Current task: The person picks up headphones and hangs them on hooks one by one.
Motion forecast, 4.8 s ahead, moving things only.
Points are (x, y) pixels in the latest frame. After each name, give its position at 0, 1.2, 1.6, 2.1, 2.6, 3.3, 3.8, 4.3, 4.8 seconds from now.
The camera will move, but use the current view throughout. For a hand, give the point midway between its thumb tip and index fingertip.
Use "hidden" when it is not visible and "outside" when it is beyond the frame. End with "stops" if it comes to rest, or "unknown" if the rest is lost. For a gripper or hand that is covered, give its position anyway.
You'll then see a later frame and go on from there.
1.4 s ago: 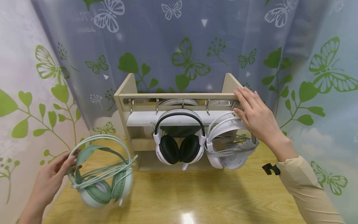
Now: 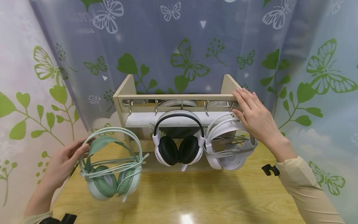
mint green headphones: (112, 165) (115, 158) (116, 155) (119, 151) (122, 147) (125, 144) stops
left hand: (96, 141) (97, 132) (98, 130) (103, 125) (106, 123) (110, 123) (109, 123) (107, 126) (104, 131)

